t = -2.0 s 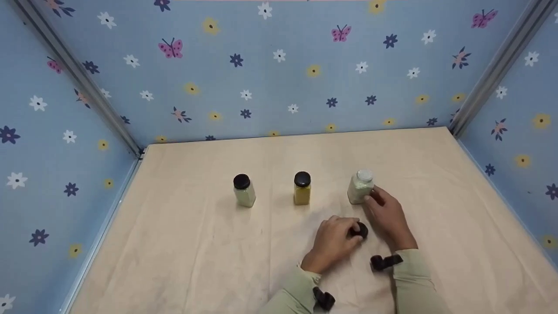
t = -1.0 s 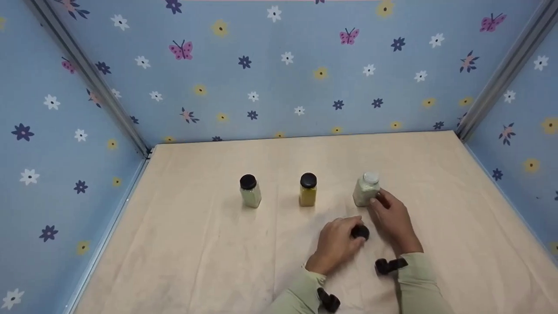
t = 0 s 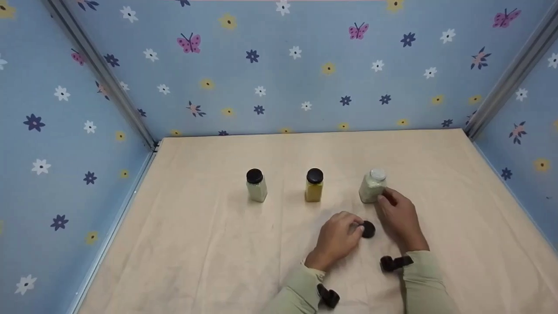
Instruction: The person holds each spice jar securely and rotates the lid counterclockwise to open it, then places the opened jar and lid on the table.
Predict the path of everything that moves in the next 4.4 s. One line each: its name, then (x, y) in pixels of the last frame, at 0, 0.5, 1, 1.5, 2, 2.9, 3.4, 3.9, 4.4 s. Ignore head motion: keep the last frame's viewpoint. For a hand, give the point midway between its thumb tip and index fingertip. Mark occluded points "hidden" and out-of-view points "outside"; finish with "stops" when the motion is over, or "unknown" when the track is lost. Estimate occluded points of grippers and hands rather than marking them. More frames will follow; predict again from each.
left hand: (356, 221) (351, 219) (336, 213) (315, 209) (309, 206) stops
right hand: (374, 187) (377, 188) (378, 191) (376, 193) (370, 192) (350, 197) (328, 192) (321, 188) (318, 187)

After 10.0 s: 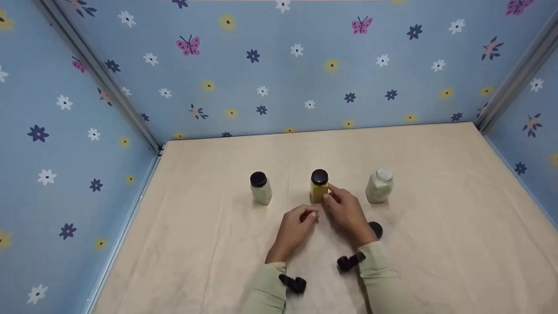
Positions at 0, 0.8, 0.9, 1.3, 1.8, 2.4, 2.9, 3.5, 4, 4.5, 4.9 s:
left hand: (311, 209) (311, 206) (311, 206) (307, 203) (295, 183) (302, 172) (308, 174) stops

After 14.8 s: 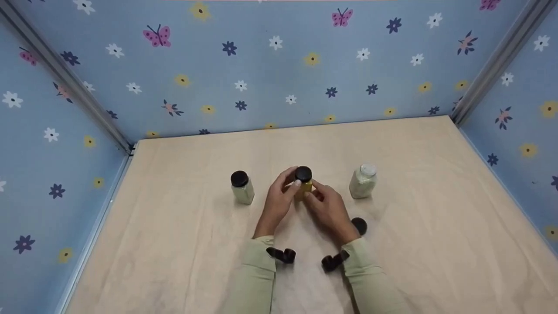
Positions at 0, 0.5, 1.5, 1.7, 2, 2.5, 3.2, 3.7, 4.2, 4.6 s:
black round jar lid: (303, 174) (302, 173) (303, 173) (303, 173) (303, 173) (303, 171) (287, 169) (283, 172) (279, 174) (278, 182)
left hand: (292, 170) (293, 169) (296, 168) (297, 168) (297, 168) (296, 167) (280, 164) (276, 166) (271, 168) (268, 176)

